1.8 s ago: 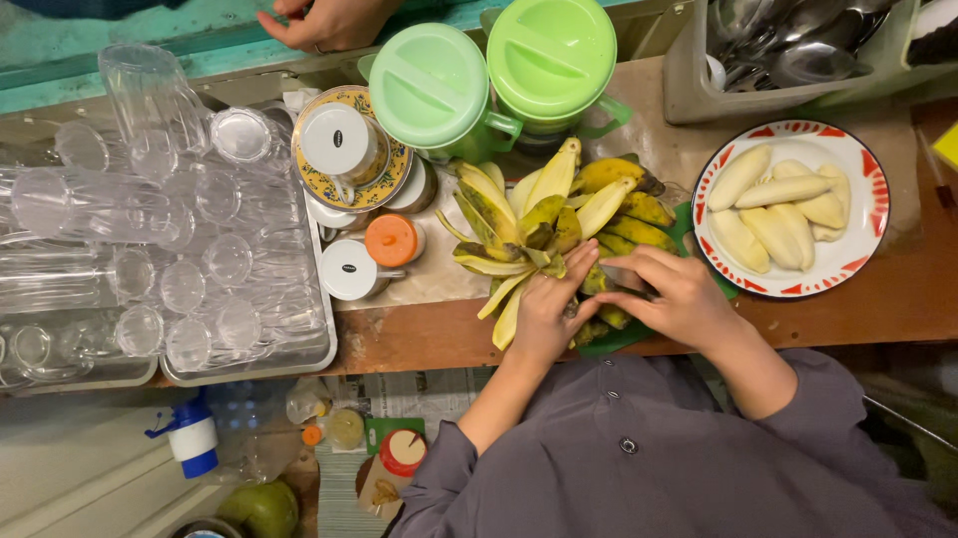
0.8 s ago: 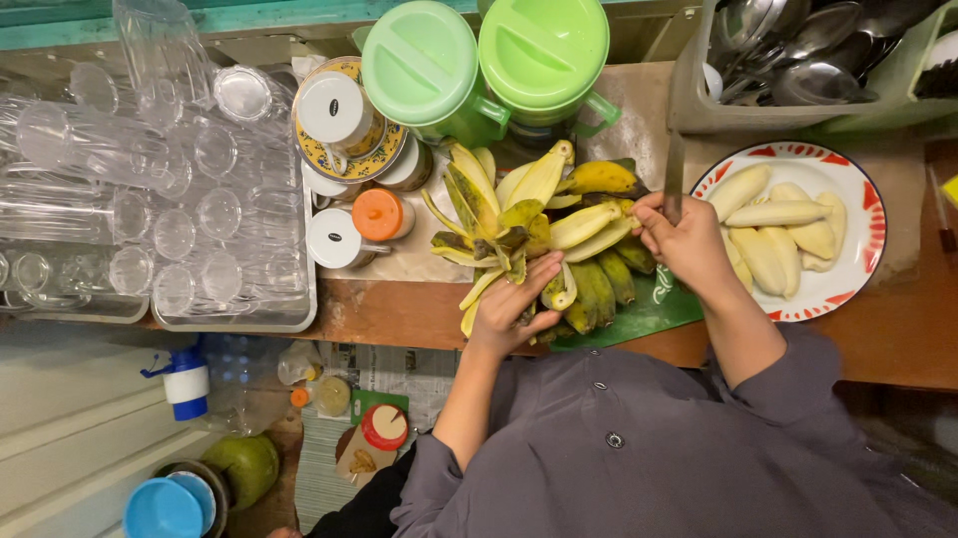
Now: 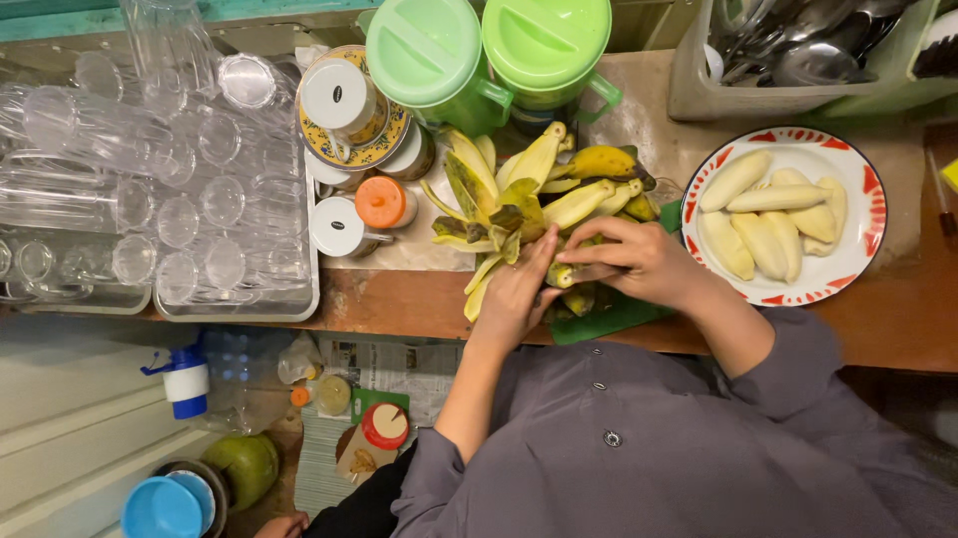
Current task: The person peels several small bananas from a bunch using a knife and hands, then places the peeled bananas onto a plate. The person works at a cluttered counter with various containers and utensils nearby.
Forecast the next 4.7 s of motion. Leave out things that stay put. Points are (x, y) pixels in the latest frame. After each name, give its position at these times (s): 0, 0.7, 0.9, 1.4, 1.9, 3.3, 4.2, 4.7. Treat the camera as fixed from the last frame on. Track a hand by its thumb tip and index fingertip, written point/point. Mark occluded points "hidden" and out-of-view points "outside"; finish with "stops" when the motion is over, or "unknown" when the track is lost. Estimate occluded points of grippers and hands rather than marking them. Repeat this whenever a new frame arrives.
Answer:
small kitchen knife: (599, 272) (591, 276) (595, 272) (594, 269) (603, 194) hidden hidden hidden
peeled banana: (558, 272) (565, 270) (567, 269) (566, 271) (568, 272) (569, 266) (542, 256) (551, 250)
left hand: (564, 282)/(556, 235) (566, 282)/(562, 262) (571, 279)/(568, 257) (569, 281)/(570, 267) (569, 293)/(572, 286) (565, 282)/(561, 267) (507, 277)/(504, 266) (537, 266)/(549, 255)
right hand: (574, 263)/(565, 253) (575, 262)/(563, 258) (575, 266)/(562, 257) (569, 267)/(559, 261) (569, 229)/(568, 217) (560, 283)/(562, 250) (540, 274)/(536, 246) (552, 270)/(549, 235)

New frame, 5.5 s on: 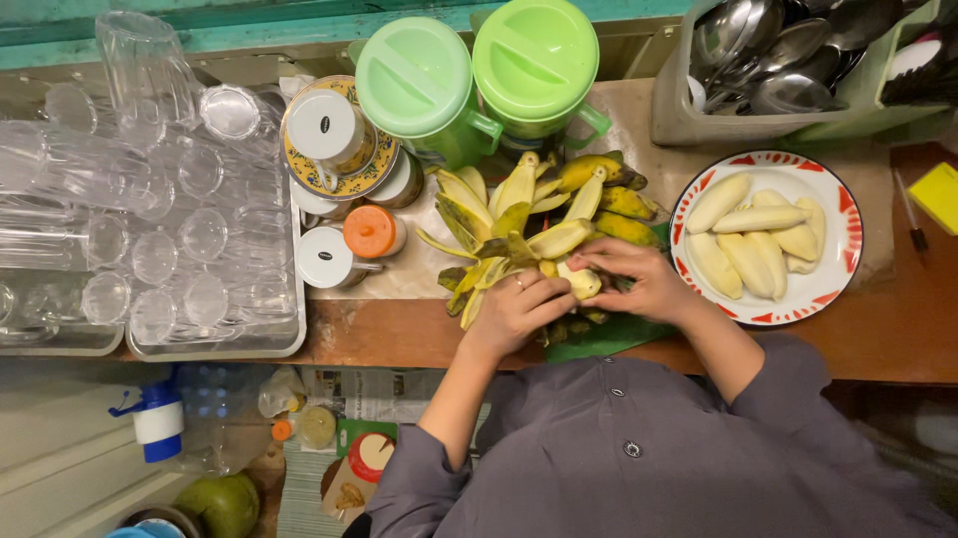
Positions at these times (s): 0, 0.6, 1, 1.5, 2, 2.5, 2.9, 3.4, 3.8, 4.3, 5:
small kitchen knife: hidden hidden hidden hidden (563, 281) (570, 286) (576, 292) (569, 286) (606, 277) (662, 211) (585, 260)
peeled banana: (579, 279) (560, 275) (549, 275) (545, 272) (540, 265) (533, 263) (543, 267) (552, 270) (548, 268) (561, 269) (561, 281)
left hand: (567, 303)/(576, 298) (483, 315)/(484, 310) (556, 295)/(553, 288) (548, 289)/(539, 279) (550, 282)/(540, 279) (543, 282)/(537, 281) (545, 281)/(541, 279) (548, 274)/(539, 272) (538, 267)/(531, 266) (553, 272)/(548, 270) (556, 289)/(554, 289)
right hand: (583, 303)/(575, 264) (566, 294)/(559, 265) (557, 295)/(561, 263) (551, 282)/(551, 270) (550, 280)/(549, 271) (552, 280)/(547, 278) (567, 285)/(559, 282) (577, 275)/(565, 272) (616, 272)/(602, 277) (636, 226)/(634, 219) (564, 290)/(554, 259)

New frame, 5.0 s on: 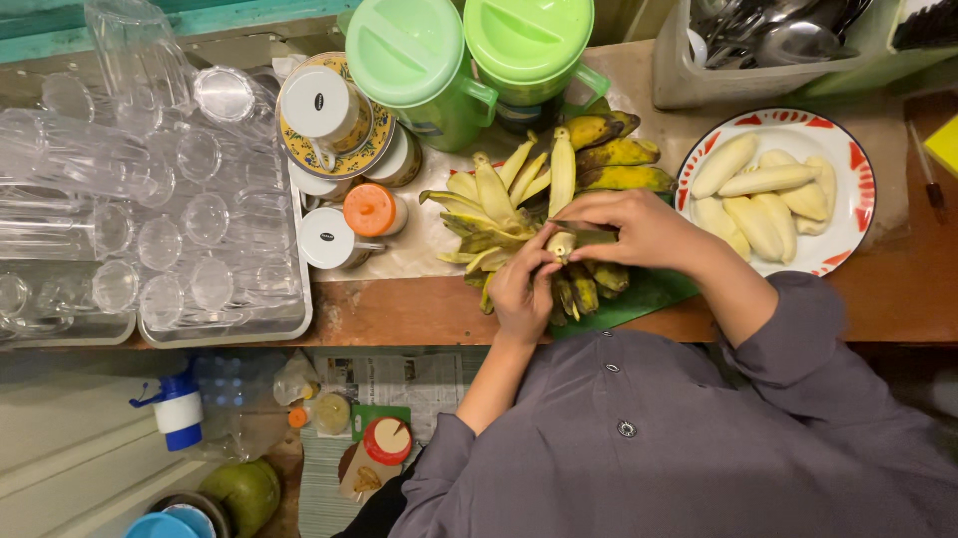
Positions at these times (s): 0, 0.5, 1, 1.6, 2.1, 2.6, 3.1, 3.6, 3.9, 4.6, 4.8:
small kitchen knife: (587, 227) (571, 234) (563, 204) (790, 133) (881, 156) (812, 196) (705, 215) (609, 265) (595, 241) stops
peeled banana: (561, 245) (557, 249) (556, 231) (715, 157) (814, 154) (817, 143) stops
left hand: (558, 257)/(556, 258) (559, 289)/(556, 283) (554, 319)/(548, 316) (543, 315)/(550, 308) (604, 267)/(619, 261) (659, 309)/(663, 298) (593, 291)/(604, 242) (585, 251)/(569, 195) (583, 241)/(581, 190) (600, 247)/(594, 194) (603, 254)/(590, 197)
right hand: (567, 258)/(555, 227) (563, 266)/(549, 239) (561, 239)/(560, 211) (724, 173)/(744, 159) (825, 159)/(847, 147) (772, 194)/(764, 189) (720, 218)/(674, 212) (615, 271)/(597, 225) (604, 252)/(584, 205) (596, 249)/(592, 217) (599, 251)/(592, 221)

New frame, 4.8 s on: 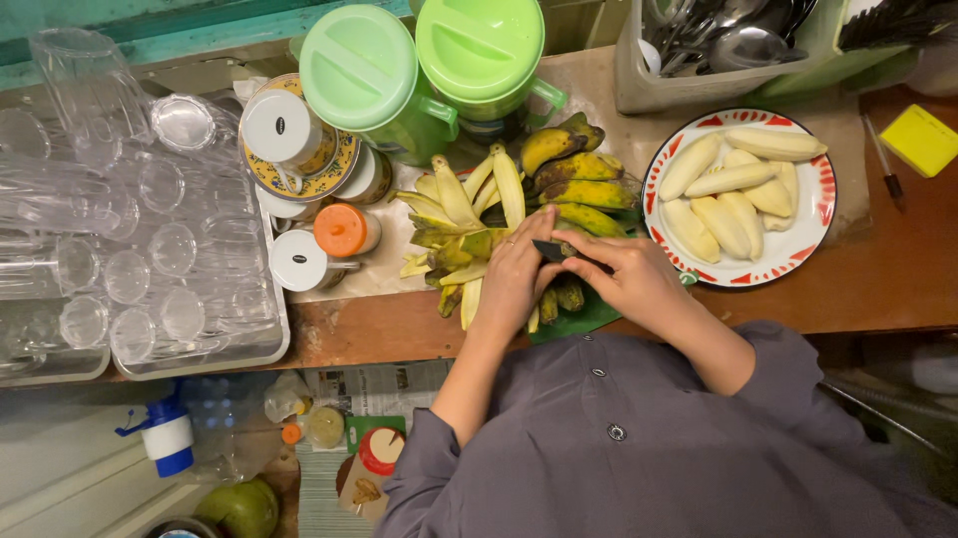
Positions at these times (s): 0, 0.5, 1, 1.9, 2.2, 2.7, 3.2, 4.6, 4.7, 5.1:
small kitchen knife: (557, 251) (577, 256) (586, 244) (585, 238) (553, 253) (559, 190) (564, 126) (577, 272) (577, 272) (598, 275)
peeled banana: (551, 238) (559, 241) (561, 243) (566, 250) (565, 249) (562, 253) (559, 263) (566, 263) stops
left hand: (572, 263)/(555, 209) (569, 264)/(553, 208) (578, 268)/(556, 214) (580, 268)/(560, 221) (581, 264)/(558, 218) (573, 273)/(547, 227) (566, 285)/(552, 243) (577, 288)/(571, 267) (576, 287)/(570, 268) (576, 285)/(572, 260)
right hand: (565, 263)/(557, 234) (571, 264)/(560, 235) (576, 255)/(573, 241) (581, 256)/(596, 246) (591, 264)/(588, 245) (567, 227)/(578, 219) (565, 172)/(572, 171) (578, 290)/(609, 297) stops

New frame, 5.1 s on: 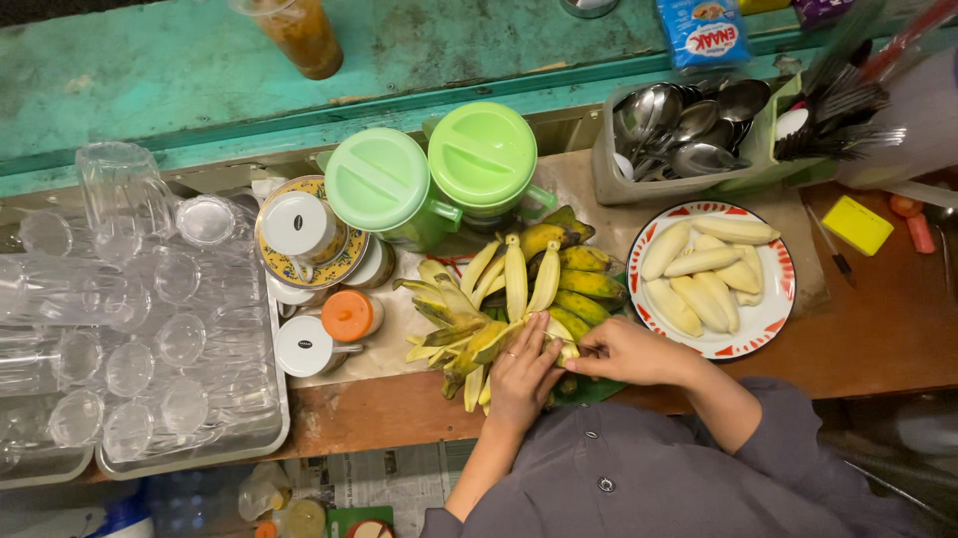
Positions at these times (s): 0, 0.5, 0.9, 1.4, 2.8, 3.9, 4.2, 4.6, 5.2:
small kitchen knife: (590, 351) (575, 345) (578, 298) (570, 252) hidden (593, 380) (592, 362) (585, 354) (575, 342)
peeled banana: (561, 339) (558, 341) (543, 333) (532, 328) (551, 319) stops
left hand: (571, 362)/(566, 338) (570, 361)/(564, 344) (556, 356)/(546, 330) (548, 348)/(529, 325) (559, 332)/(550, 311) (568, 330)/(554, 318) (568, 330)/(553, 323) (562, 326)/(552, 324) (545, 317)/(543, 315)
right hand: (576, 365)/(598, 372) (580, 359)/(599, 357) (576, 316)/(604, 308) (569, 266)/(588, 269) (555, 331)/(557, 333) (619, 364)/(586, 359) (578, 361)/(569, 358) (559, 341)/(558, 330) (549, 333)/(546, 333)

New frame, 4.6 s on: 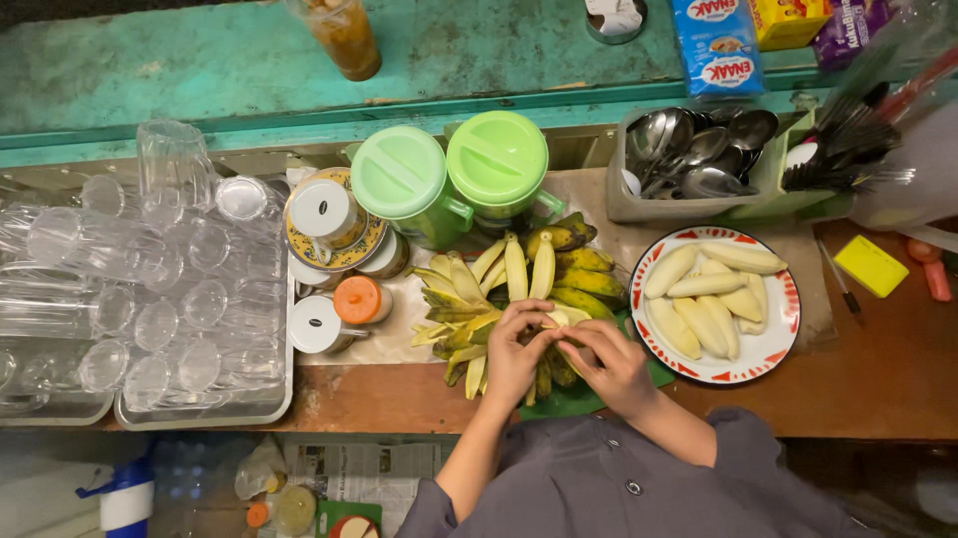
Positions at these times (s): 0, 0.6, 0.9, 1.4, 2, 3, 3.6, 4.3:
small kitchen knife: (584, 358) (575, 346) (571, 339) (566, 365) (545, 383) (575, 346) (544, 306) (688, 305)
peeled banana: (554, 320) (554, 321) (554, 321) (551, 331) (537, 330) (545, 318) (529, 302) (641, 308)
left hand: (564, 330)/(555, 327) (549, 320)/(547, 319) (559, 322)/(554, 321) (547, 319)/(543, 325) (514, 308)/(513, 315) (532, 342)/(530, 311) (528, 338)/(518, 312) (533, 341)/(528, 319)
right hand: (560, 343)/(559, 332) (551, 334)/(547, 334) (558, 334)/(561, 331) (551, 351)/(549, 350) (542, 362)/(539, 363) (553, 347)/(549, 340) (531, 324)/(547, 294) (654, 303)/(655, 316)

